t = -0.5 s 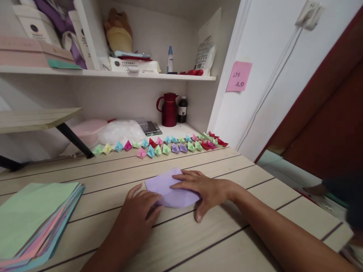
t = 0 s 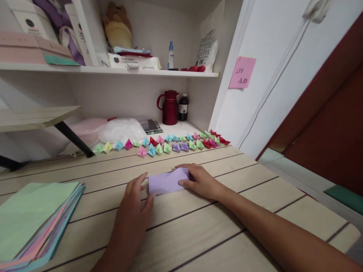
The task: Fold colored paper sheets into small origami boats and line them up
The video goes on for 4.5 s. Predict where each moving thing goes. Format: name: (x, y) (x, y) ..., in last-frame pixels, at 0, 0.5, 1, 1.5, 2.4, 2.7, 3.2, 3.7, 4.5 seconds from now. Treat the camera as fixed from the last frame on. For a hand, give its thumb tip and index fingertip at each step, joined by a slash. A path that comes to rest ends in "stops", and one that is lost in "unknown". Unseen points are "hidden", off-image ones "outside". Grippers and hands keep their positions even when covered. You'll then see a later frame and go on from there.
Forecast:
purple origami paper: (168, 182) (170, 182) (165, 186) (164, 184) (165, 189) (171, 194) (169, 192) stops
left hand: (151, 191)/(147, 174) (166, 212)/(169, 194) (169, 219)/(171, 199) (165, 210)/(168, 196) (163, 202)/(164, 203) (155, 211)/(174, 206) (155, 215)/(174, 206) (154, 212)/(174, 204) (156, 226)/(176, 208)
right hand: (180, 184)/(176, 169) (183, 182)/(177, 165) (185, 192)/(174, 182) (182, 186)/(171, 180) (181, 192)/(176, 192) (184, 197)/(179, 197) (174, 185)/(178, 181) (184, 173)/(181, 165) (185, 175)/(183, 171)

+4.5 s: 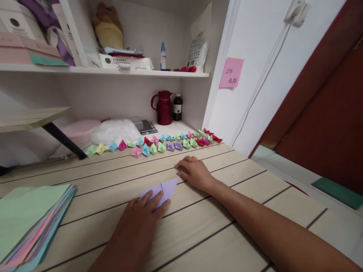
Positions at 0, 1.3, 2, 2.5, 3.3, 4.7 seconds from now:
purple origami paper: (161, 191) (152, 191) (157, 198) (156, 205) (173, 205) (162, 195)
left hand: (149, 224)/(169, 205) (157, 200)/(165, 195) (159, 190)/(159, 192) (156, 189)/(159, 189) (161, 215)/(169, 209) (148, 224)/(162, 206)
right hand: (179, 174)/(177, 170) (164, 185)/(165, 178) (163, 187)/(163, 188) (160, 199)/(165, 198) (170, 197)/(171, 196) (177, 194)/(168, 197)

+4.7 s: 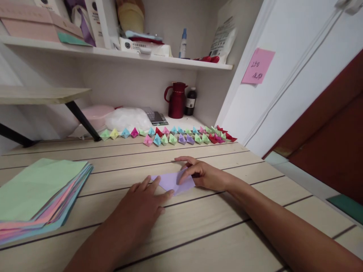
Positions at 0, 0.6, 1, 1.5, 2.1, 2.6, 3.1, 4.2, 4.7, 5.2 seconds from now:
purple origami paper: (172, 183) (169, 182) (170, 181) (168, 178) (168, 179) (166, 179) (167, 179) (167, 168) (168, 174) (172, 179)
left hand: (158, 207)/(172, 193) (149, 209)/(173, 198) (155, 204)/(171, 184) (156, 207)/(171, 189) (150, 204)/(172, 188) (157, 199)/(176, 188) (160, 195)/(174, 189) (160, 169)/(161, 174) (158, 168)/(161, 174) (162, 171)/(162, 180)
right hand: (188, 184)/(179, 185) (176, 179)/(179, 176) (175, 177)/(181, 174) (192, 163)/(188, 155) (189, 169)/(181, 162) (168, 185)/(169, 173) (169, 180)/(173, 176) (182, 157)/(179, 172) (187, 155)/(178, 153) (175, 176)/(172, 158)

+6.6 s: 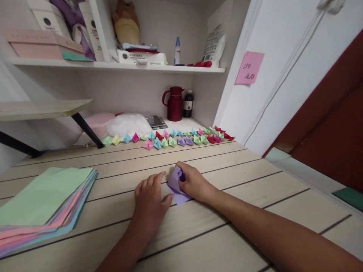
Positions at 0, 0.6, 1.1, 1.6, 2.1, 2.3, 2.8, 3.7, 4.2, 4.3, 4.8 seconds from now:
purple origami paper: (177, 187) (177, 182) (176, 190) (175, 192) (172, 193) (175, 194) stops
left hand: (167, 194)/(166, 175) (166, 193)/(167, 184) (161, 194)/(163, 179) (155, 194)/(173, 185) (157, 184)/(167, 184) (173, 212)/(175, 187) (170, 196)/(175, 191) (176, 195)/(176, 190) (172, 191)/(174, 188) (171, 190)/(175, 188) (168, 197)/(173, 189)
right hand: (179, 182)/(177, 176) (178, 184)/(175, 170) (182, 183)/(175, 185) (191, 175)/(180, 178) (182, 193)/(176, 192) (186, 200)/(176, 190) (182, 188)/(177, 191) (180, 185)/(176, 189) (189, 195)/(176, 188) (187, 192)/(176, 188) (188, 189)/(177, 188)

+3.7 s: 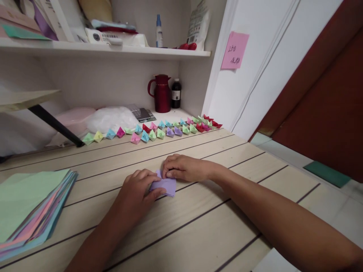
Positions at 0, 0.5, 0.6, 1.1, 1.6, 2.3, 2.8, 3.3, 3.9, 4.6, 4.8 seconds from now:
left hand: (164, 188)/(164, 182) (159, 184)/(163, 180) (159, 183)/(163, 181) (156, 190)/(162, 181) (153, 194)/(159, 184) (153, 188)/(156, 194) (153, 188)/(151, 192) (160, 191)/(173, 188) (153, 194)/(173, 187) (153, 197)/(173, 187) (151, 194)/(171, 186)
right hand: (168, 177)/(164, 181) (177, 185)/(164, 180) (175, 182)/(164, 180) (177, 180)/(165, 180) (174, 180)/(169, 178) (170, 183)/(173, 178) (165, 180)/(169, 174) (168, 178)/(171, 168) (168, 172)/(171, 168) (168, 169)/(172, 167) (170, 183)/(169, 175)

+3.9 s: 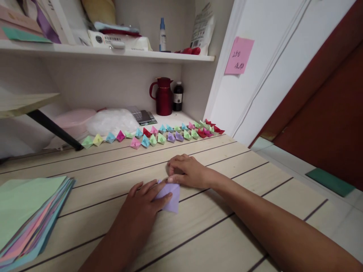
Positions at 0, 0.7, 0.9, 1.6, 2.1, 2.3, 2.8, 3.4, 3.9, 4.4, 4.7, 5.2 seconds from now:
purple origami paper: (170, 196) (168, 196) (163, 196) (157, 199) (152, 199) (150, 197) (157, 195) (151, 178) (157, 175) (154, 180) (145, 195) (151, 192)
left hand: (152, 206)/(173, 198) (152, 209)/(173, 198) (149, 206)/(171, 197) (152, 197)/(143, 170) (154, 202)/(146, 179) (151, 199)/(147, 191) (158, 196)/(156, 191) (142, 179)/(142, 183) (147, 181)/(143, 187) (129, 186)/(132, 168) (130, 187)/(143, 183) (144, 201)/(151, 196)
right hand: (168, 182)/(172, 177) (169, 179)/(172, 176) (170, 194)/(169, 185) (162, 198)/(163, 194) (157, 194)/(159, 195) (157, 193)/(158, 193) (154, 188)/(151, 168) (152, 190)/(154, 161) (154, 180)/(160, 171) (163, 175)/(162, 180) (155, 195)/(156, 199) (165, 189)/(156, 188)

